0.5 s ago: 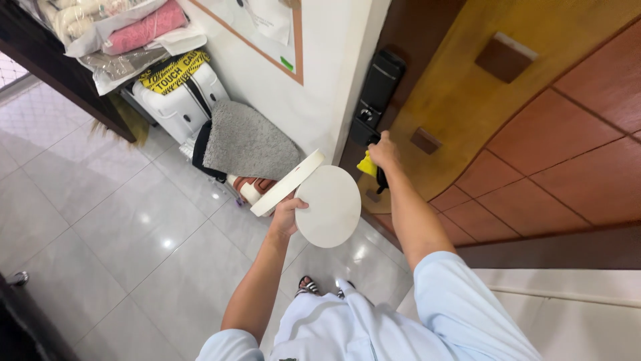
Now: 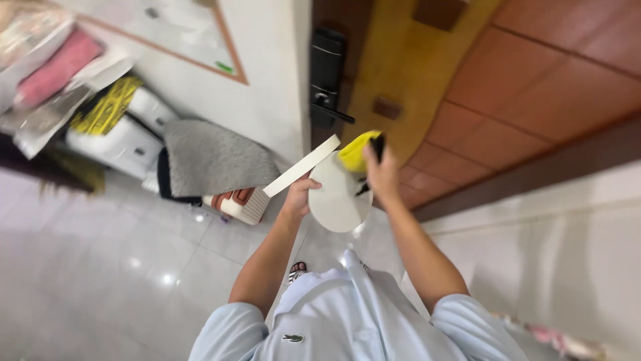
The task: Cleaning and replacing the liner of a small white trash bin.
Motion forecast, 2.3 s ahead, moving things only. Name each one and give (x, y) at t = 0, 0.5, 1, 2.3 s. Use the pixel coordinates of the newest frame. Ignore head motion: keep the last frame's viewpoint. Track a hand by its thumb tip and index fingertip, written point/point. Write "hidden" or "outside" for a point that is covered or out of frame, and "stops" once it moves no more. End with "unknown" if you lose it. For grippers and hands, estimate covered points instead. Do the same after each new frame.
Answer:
white plastic bin rim ring: (301, 165) (453, 230) outside outside
round white bin lid: (339, 196) (436, 263) outside outside
yellow and black cloth: (360, 152) (455, 301) outside outside
left hand: (318, 187)/(323, 160) (424, 295)/(463, 280) outside outside
right hand: (360, 153)/(365, 145) (495, 309)/(474, 284) outside outside

